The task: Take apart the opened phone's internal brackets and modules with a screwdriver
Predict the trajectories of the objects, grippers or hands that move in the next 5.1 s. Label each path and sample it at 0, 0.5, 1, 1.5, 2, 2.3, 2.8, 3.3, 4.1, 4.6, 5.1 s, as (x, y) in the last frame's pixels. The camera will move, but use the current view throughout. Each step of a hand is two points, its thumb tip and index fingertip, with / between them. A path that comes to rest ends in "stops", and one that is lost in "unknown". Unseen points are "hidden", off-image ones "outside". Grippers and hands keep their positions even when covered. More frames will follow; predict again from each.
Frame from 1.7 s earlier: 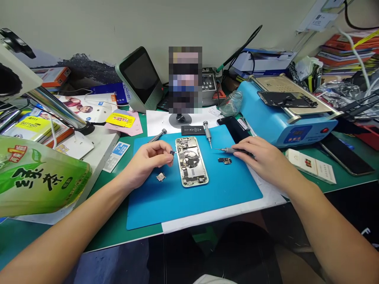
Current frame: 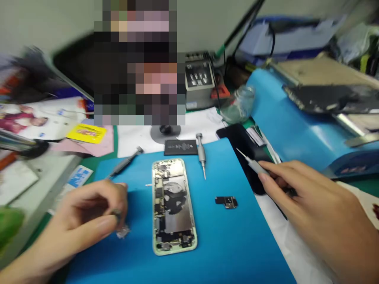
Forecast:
gray precision screwdriver: (261, 171) (257, 178) (259, 183) (255, 201) hidden hidden hidden hidden hidden hidden hidden
small black and silver phone module: (115, 215) (122, 220) (104, 234) (111, 223) (107, 215) (115, 221) (118, 209) (117, 207) (114, 200) (111, 198) (111, 199)
left hand: (104, 222)/(104, 217) (121, 238)/(125, 217) (100, 266)/(116, 223) (107, 249)/(119, 218) (102, 233)/(110, 211) (104, 225)/(117, 208) (111, 198)/(122, 203) (110, 195)/(126, 200) (105, 187)/(123, 193) (103, 185)/(120, 191) (105, 185)/(117, 191)
right hand: (267, 179)/(254, 169) (256, 183)/(246, 163) (246, 189)/(239, 164) (149, 153)/(155, 145) (102, 229)/(91, 199) (117, 214)/(78, 212) (123, 210)/(100, 193) (128, 107)/(145, 80) (129, 110)/(144, 89) (158, 122)/(169, 111) (158, 126)/(169, 116)

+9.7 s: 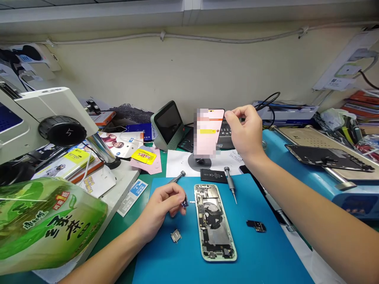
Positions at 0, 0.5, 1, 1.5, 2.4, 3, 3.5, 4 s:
right hand: (227, 112)/(232, 118) (203, 153)/(214, 126) (201, 154)/(214, 126) (201, 152)/(216, 125) (205, 150)/(212, 130) (218, 139)/(217, 132) (219, 139)/(215, 135) (214, 144)/(216, 132)

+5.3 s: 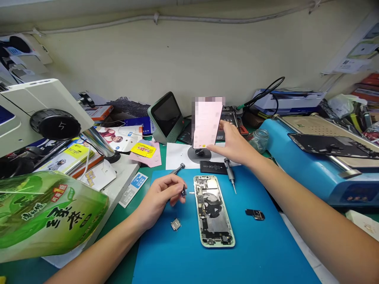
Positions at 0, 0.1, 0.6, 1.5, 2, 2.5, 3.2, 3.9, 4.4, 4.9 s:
small black and silver phone module: (184, 191) (184, 191) (184, 191) (183, 191) (183, 192) (184, 192) (185, 192) (180, 197) (186, 200) (264, 201)
left hand: (187, 182)/(185, 189) (187, 182)/(185, 189) (187, 182)/(185, 189) (187, 182)/(185, 189) (187, 182)/(184, 190) (186, 183)/(184, 191) (186, 183)/(184, 188) (183, 191)/(183, 195) (185, 196)/(183, 200) (177, 181)/(179, 193)
right hand: (207, 146)/(212, 123) (206, 146)/(212, 123) (204, 147)/(208, 131) (205, 141)/(210, 134) (211, 134)/(222, 134) (214, 130)/(224, 135) (224, 124)/(233, 136) (186, 200)/(180, 186) (188, 201)/(183, 196) (264, 206)/(257, 195)

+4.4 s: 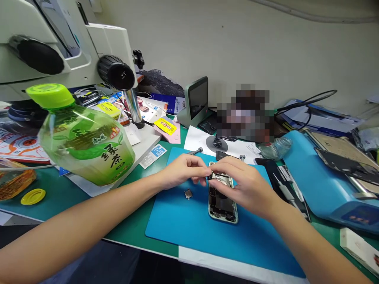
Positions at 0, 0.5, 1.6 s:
small black and silver phone module: (211, 176) (276, 199) (258, 192)
left hand: (218, 171)/(206, 177) (206, 158)/(203, 170) (201, 159)/(202, 160)
right hand: (211, 178)/(207, 173) (275, 202)/(269, 193) (261, 195)/(255, 189)

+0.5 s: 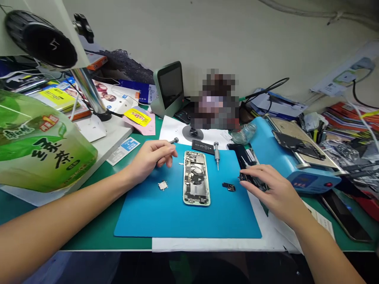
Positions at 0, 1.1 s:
small black and silver phone module: (242, 177) (229, 173)
left hand: (178, 146)/(176, 158) (174, 147)/(176, 148)
right hand: (242, 180)/(237, 172) (231, 175)/(227, 170)

